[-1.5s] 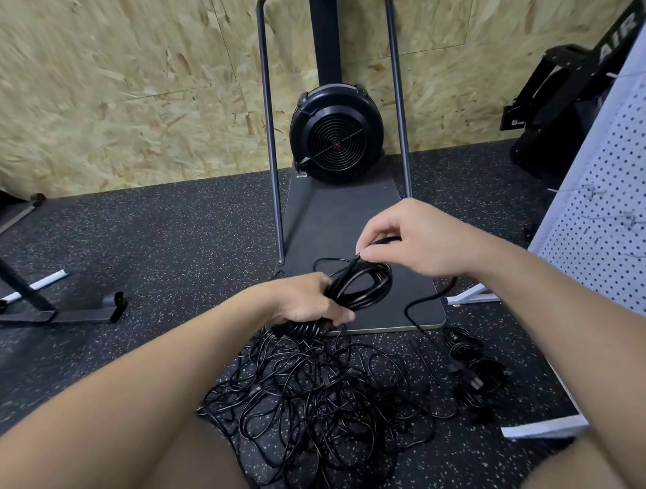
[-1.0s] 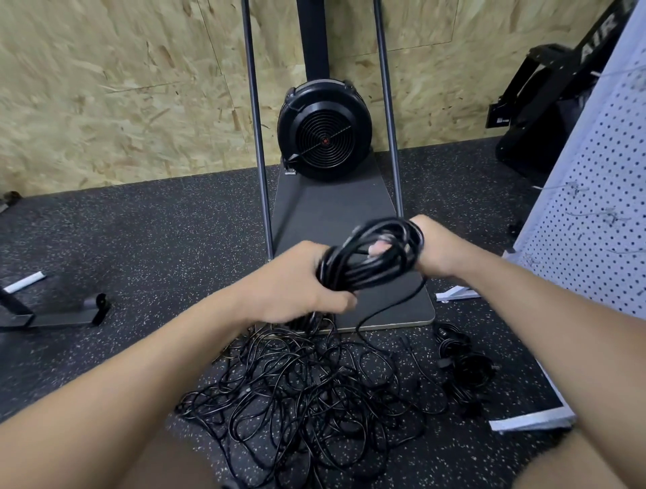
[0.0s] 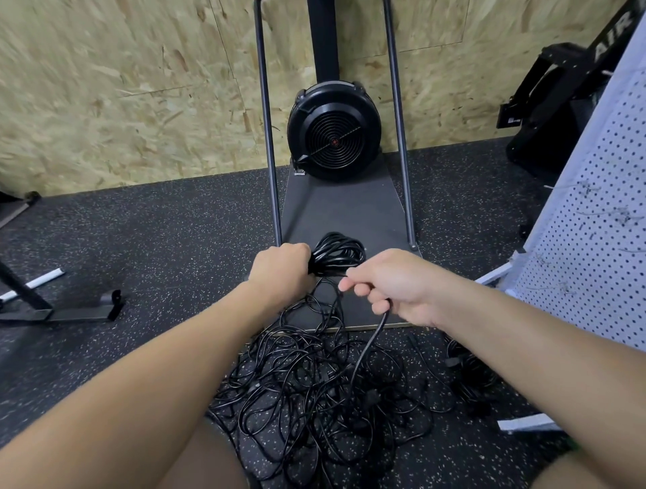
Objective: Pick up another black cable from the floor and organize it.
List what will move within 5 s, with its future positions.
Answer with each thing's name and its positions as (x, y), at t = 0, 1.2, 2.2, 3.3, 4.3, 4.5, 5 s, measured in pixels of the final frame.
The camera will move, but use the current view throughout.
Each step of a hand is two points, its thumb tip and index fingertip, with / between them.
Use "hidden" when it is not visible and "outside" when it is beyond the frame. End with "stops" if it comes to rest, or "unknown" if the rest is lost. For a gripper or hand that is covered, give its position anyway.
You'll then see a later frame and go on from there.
coiled black cable: (319, 261) (329, 259) (376, 326) (332, 290) (344, 263) (340, 259) (349, 261)
left hand: (309, 272)/(300, 266) (336, 281)/(339, 258) (376, 335)/(356, 310) (330, 297)/(317, 285) (368, 282)/(359, 260) (357, 274)/(347, 254) (365, 253)/(360, 256)
right hand: (347, 282)/(347, 298) (357, 286)/(367, 310) (384, 263)/(392, 267) (350, 314)/(366, 317) (390, 283)/(393, 297) (388, 281)/(381, 278) (371, 251)/(370, 262)

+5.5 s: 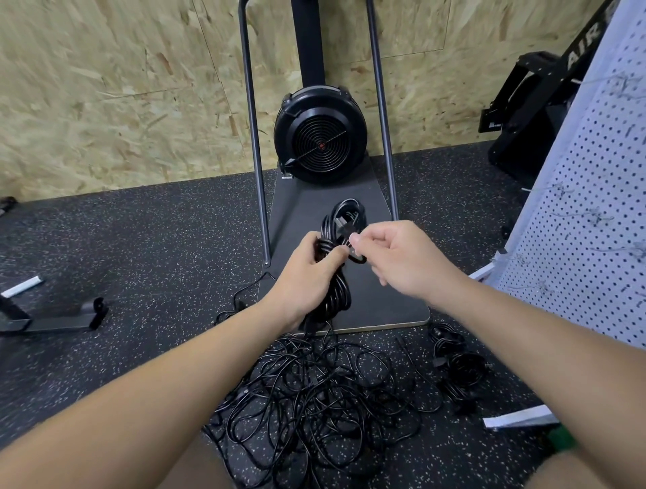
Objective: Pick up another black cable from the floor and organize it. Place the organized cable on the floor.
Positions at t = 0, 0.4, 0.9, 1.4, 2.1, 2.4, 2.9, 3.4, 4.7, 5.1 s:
coiled black cable: (333, 257) (339, 253) (351, 261) (360, 269) (373, 265) (376, 261) (396, 271) (387, 255) (411, 305) (410, 314)
long black cable: hidden hidden hidden hidden hidden hidden hidden hidden (423, 377) (411, 365)
left hand: (350, 245)/(339, 250) (345, 246)/(344, 243) (360, 268)/(364, 230) (369, 280)/(379, 242) (369, 278)/(381, 225) (372, 272)/(383, 232) (392, 270)/(393, 283) (387, 254)/(391, 253) (393, 353)/(398, 344) (397, 354)/(398, 348)
right hand: (354, 237)/(358, 261) (357, 240)/(361, 259) (375, 241)/(393, 255) (384, 246)/(384, 254) (388, 229)/(374, 241) (389, 223)/(385, 226) (410, 216)/(403, 220) (399, 224)/(397, 204) (401, 293)/(406, 276) (415, 312)/(419, 311)

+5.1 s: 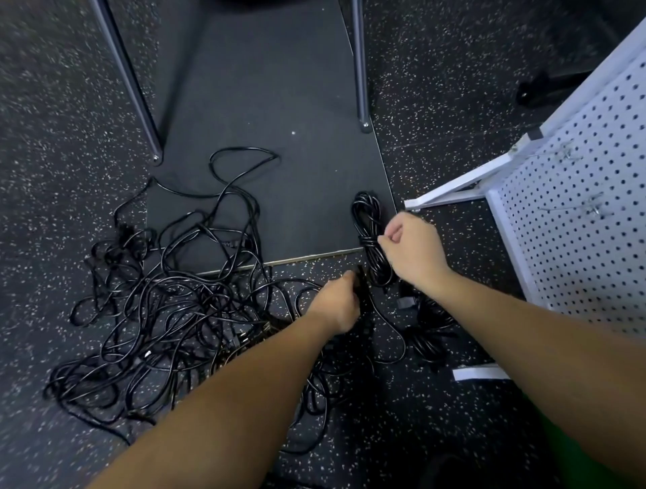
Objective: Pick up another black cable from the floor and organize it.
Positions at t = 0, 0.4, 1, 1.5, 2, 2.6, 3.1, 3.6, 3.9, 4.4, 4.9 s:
long black cable: (369, 308) (372, 315) (330, 310) (176, 380) hidden outside (150, 194) (64, 213) hidden (1, 186) outside
left hand: (352, 296)/(354, 284) (350, 311)/(358, 308) (326, 317)/(334, 308) (37, 231)/(73, 233) unknown
right hand: (380, 240)/(386, 239) (389, 321)/(393, 323) (348, 311)/(347, 324) (266, 362)/(257, 367) unknown

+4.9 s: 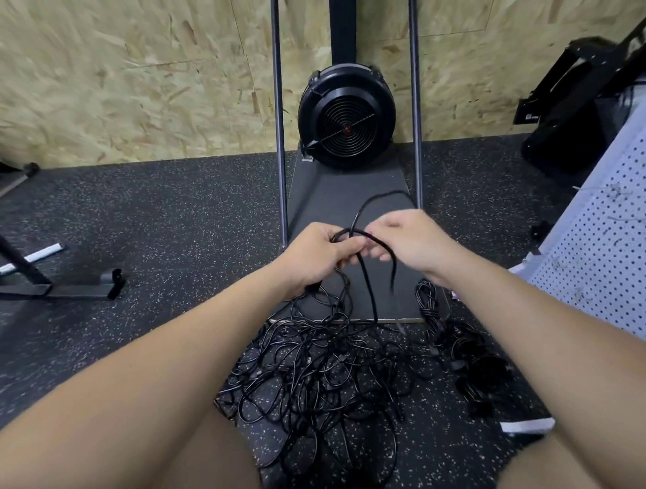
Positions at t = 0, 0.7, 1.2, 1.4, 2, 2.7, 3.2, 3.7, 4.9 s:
long black cable: (361, 242) (351, 230) (370, 263) (372, 254) (370, 222) (372, 256) (359, 233) (356, 230) (378, 248)
left hand: (360, 242)/(362, 255) (330, 194)/(341, 207) (362, 281)/(368, 277) (373, 256)/(372, 270) (367, 191)/(378, 210) (358, 264)/(372, 259) (359, 217)/(357, 229) (342, 204)/(348, 211) (372, 226)/(377, 236)
right hand: (373, 225)/(364, 238) (355, 291)/(348, 301) (396, 191)/(379, 197) (405, 178)/(383, 195) (353, 291)/(346, 274) (388, 197)/(369, 192) (368, 275)/(363, 277) (364, 292)/(364, 307) (357, 295)/(367, 293)

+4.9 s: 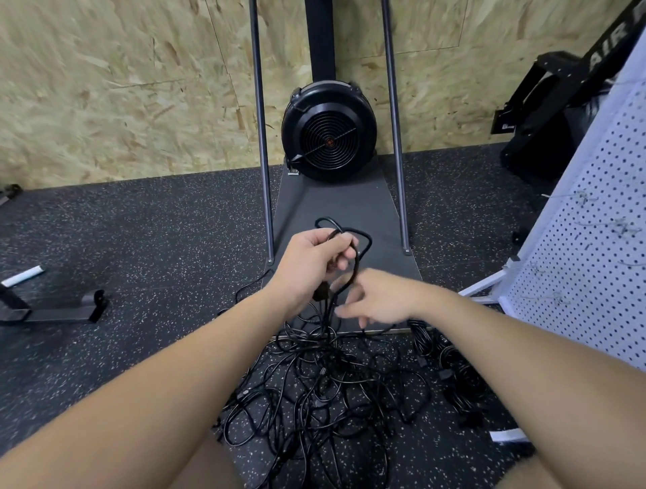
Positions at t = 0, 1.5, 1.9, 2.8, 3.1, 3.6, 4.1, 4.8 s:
long black cable: (353, 262) (350, 260) (349, 255) (372, 276) (356, 266) (344, 257) (340, 257) (338, 264)
left hand: (346, 240)/(352, 251) (347, 246)/(346, 263) (348, 229)/(347, 244) (375, 287)/(355, 296) (356, 254)/(348, 275) (341, 230)/(344, 242) (315, 260)/(330, 248) (339, 248)/(341, 261)
right hand: (335, 309)/(346, 307) (359, 245)/(358, 258) (328, 302)/(321, 297) (381, 196)/(363, 209) (377, 235)/(373, 255) (330, 298)/(329, 307) (347, 199)/(332, 210) (353, 231)/(354, 245)

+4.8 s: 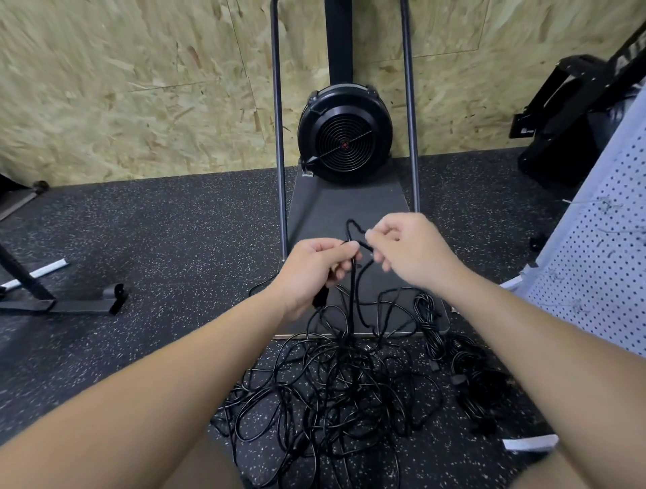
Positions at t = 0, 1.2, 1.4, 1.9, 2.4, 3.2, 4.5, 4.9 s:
long black cable: (355, 264) (366, 271) (380, 281) (345, 261) (331, 270) (372, 279) (373, 282) (368, 273)
left hand: (357, 248)/(359, 261) (351, 290)/(371, 275) (387, 296)/(391, 301) (346, 225)/(351, 232) (327, 217)/(337, 228) (371, 286)/(370, 298) (375, 290)/(377, 292) (371, 263)/(372, 274)
right hand: (371, 232)/(372, 246) (365, 202)/(356, 213) (372, 200)/(367, 211) (359, 316)/(345, 289) (358, 332)/(360, 339) (387, 212)/(381, 216) (379, 234)/(373, 237) (390, 266)/(376, 265)

